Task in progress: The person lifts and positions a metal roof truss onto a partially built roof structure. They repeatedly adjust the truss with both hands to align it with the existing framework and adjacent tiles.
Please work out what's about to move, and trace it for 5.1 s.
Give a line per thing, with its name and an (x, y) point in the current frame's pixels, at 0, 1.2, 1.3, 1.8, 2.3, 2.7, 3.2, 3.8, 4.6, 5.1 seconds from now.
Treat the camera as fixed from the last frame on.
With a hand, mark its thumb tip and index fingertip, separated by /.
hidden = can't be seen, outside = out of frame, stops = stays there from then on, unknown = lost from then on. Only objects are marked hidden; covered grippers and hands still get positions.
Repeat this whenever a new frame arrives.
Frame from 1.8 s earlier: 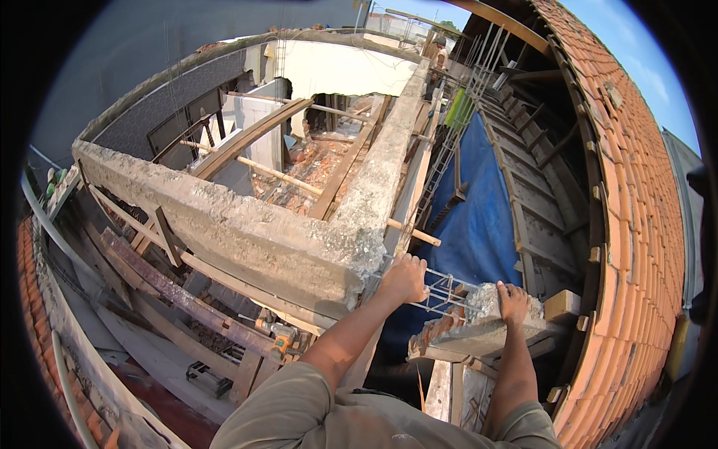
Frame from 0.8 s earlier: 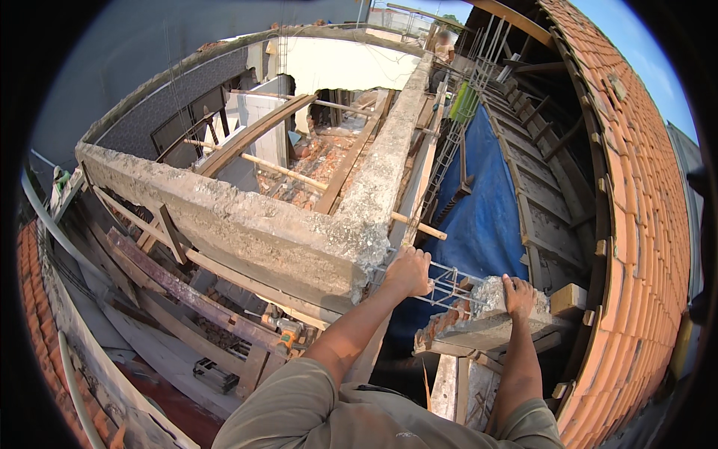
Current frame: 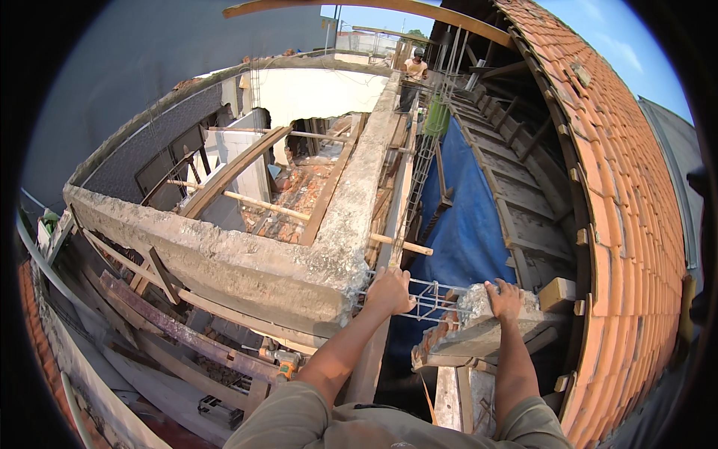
left hand: (413, 299)/(401, 279) (318, 246)/(298, 240) (317, 244)/(297, 239) (315, 242)/(297, 239) (314, 242)/(296, 240) (314, 243)/(296, 241) (314, 243)/(297, 240) (315, 243)/(300, 241) (315, 242)/(305, 239) (325, 242)/(310, 245)

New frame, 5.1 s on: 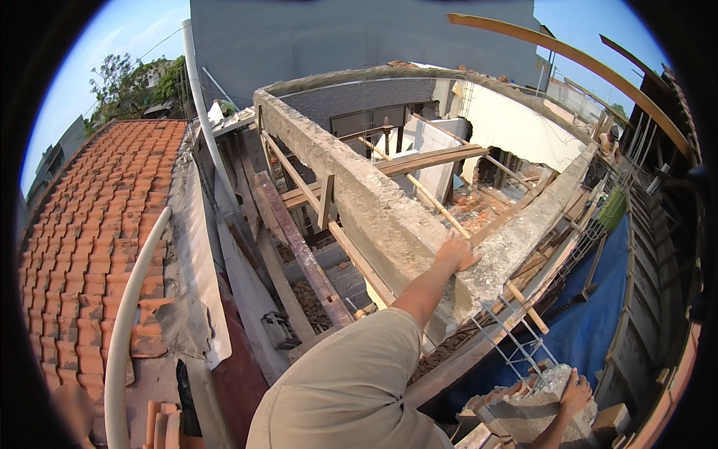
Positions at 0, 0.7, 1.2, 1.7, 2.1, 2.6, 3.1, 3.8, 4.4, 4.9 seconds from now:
right hand: (575, 372)/(581, 378) (576, 372)/(582, 378) (580, 377)/(582, 379) (576, 375)/(580, 379) (575, 373)/(581, 378) (580, 379)/(584, 381) (550, 403)/(562, 396) outside outside/(488, 448) (574, 376)/(583, 374)

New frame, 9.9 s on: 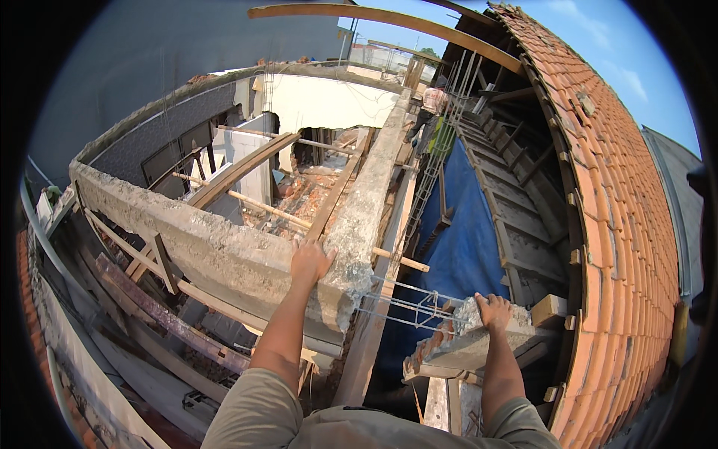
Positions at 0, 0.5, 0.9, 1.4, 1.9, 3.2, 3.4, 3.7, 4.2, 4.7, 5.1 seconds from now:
left hand: (336, 249)/(316, 245) (336, 249)/(316, 246) (335, 249)/(316, 245) (335, 250)/(314, 246) (335, 249)/(315, 246) (326, 247)/(310, 244) (323, 246)/(307, 243) (320, 243)/(305, 241) (317, 241)/(304, 240) stops

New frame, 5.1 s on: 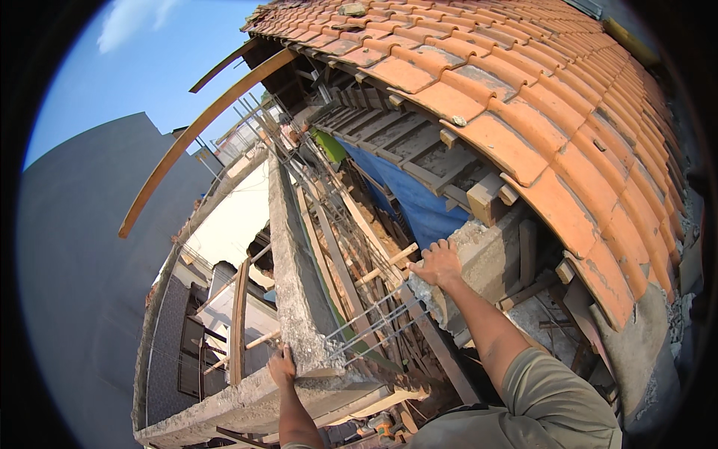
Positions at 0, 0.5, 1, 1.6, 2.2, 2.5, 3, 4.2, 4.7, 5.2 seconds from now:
right hand: (409, 264)/(427, 255) (409, 264)/(428, 254) (410, 263)/(428, 254) (417, 261)/(426, 253) (417, 261)/(427, 250) (417, 256)/(426, 249) (422, 254)/(427, 251) (423, 267)/(427, 261) (429, 268)/(432, 257) (427, 253)/(434, 246)

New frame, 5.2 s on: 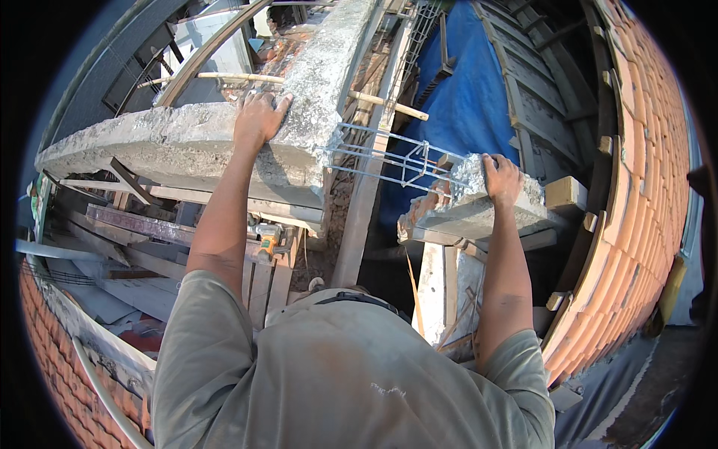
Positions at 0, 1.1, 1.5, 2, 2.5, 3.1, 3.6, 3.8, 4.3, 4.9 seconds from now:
left hand: (290, 98)/(267, 96) (295, 95)/(273, 98) (292, 99)/(272, 103) (301, 94)/(282, 97) (304, 93)/(287, 98) (303, 94)/(283, 97) (293, 99)/(275, 102) (291, 99)/(274, 102) (281, 99)/(264, 100) (270, 93)/(255, 97)
right hand: (488, 157)/(493, 157) (489, 153)/(498, 157) (486, 153)/(493, 158) (491, 149)/(499, 152) (497, 155)/(501, 148) (495, 150)/(502, 153) (489, 156)/(493, 160) (487, 156)/(490, 160) (482, 153)/(484, 155) (526, 276)/(545, 272)

